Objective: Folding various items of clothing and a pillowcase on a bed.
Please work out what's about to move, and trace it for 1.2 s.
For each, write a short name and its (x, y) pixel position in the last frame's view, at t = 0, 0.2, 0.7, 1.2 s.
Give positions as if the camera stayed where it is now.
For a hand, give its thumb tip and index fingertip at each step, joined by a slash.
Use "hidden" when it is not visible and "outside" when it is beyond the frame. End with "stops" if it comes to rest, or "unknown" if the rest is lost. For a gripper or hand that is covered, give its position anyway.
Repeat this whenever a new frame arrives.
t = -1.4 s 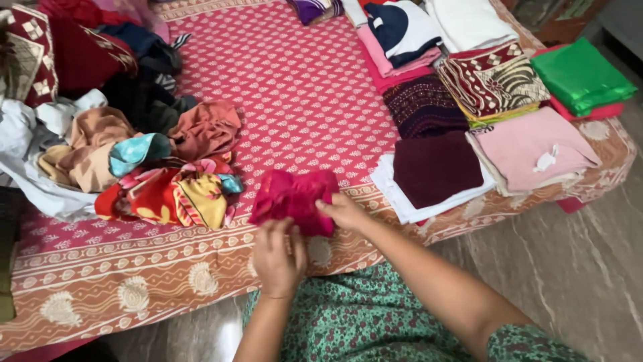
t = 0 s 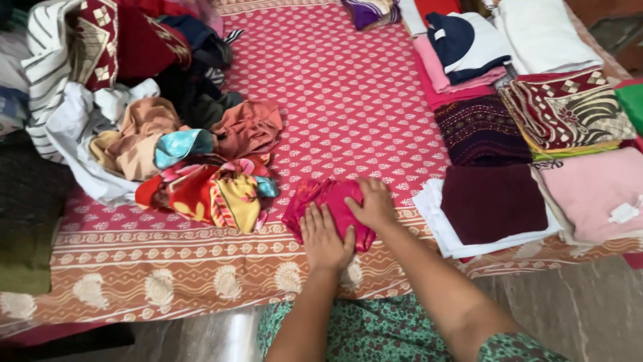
magenta folded garment: (329, 209) (330, 207) (371, 156) (409, 134)
left hand: (350, 226)/(319, 204) (350, 226)/(320, 203) (284, 191)/(273, 178) (232, 155)/(230, 151)
right hand: (346, 198)/(359, 175) (348, 202)/(356, 185) (383, 154)/(393, 144) (386, 149)/(408, 135)

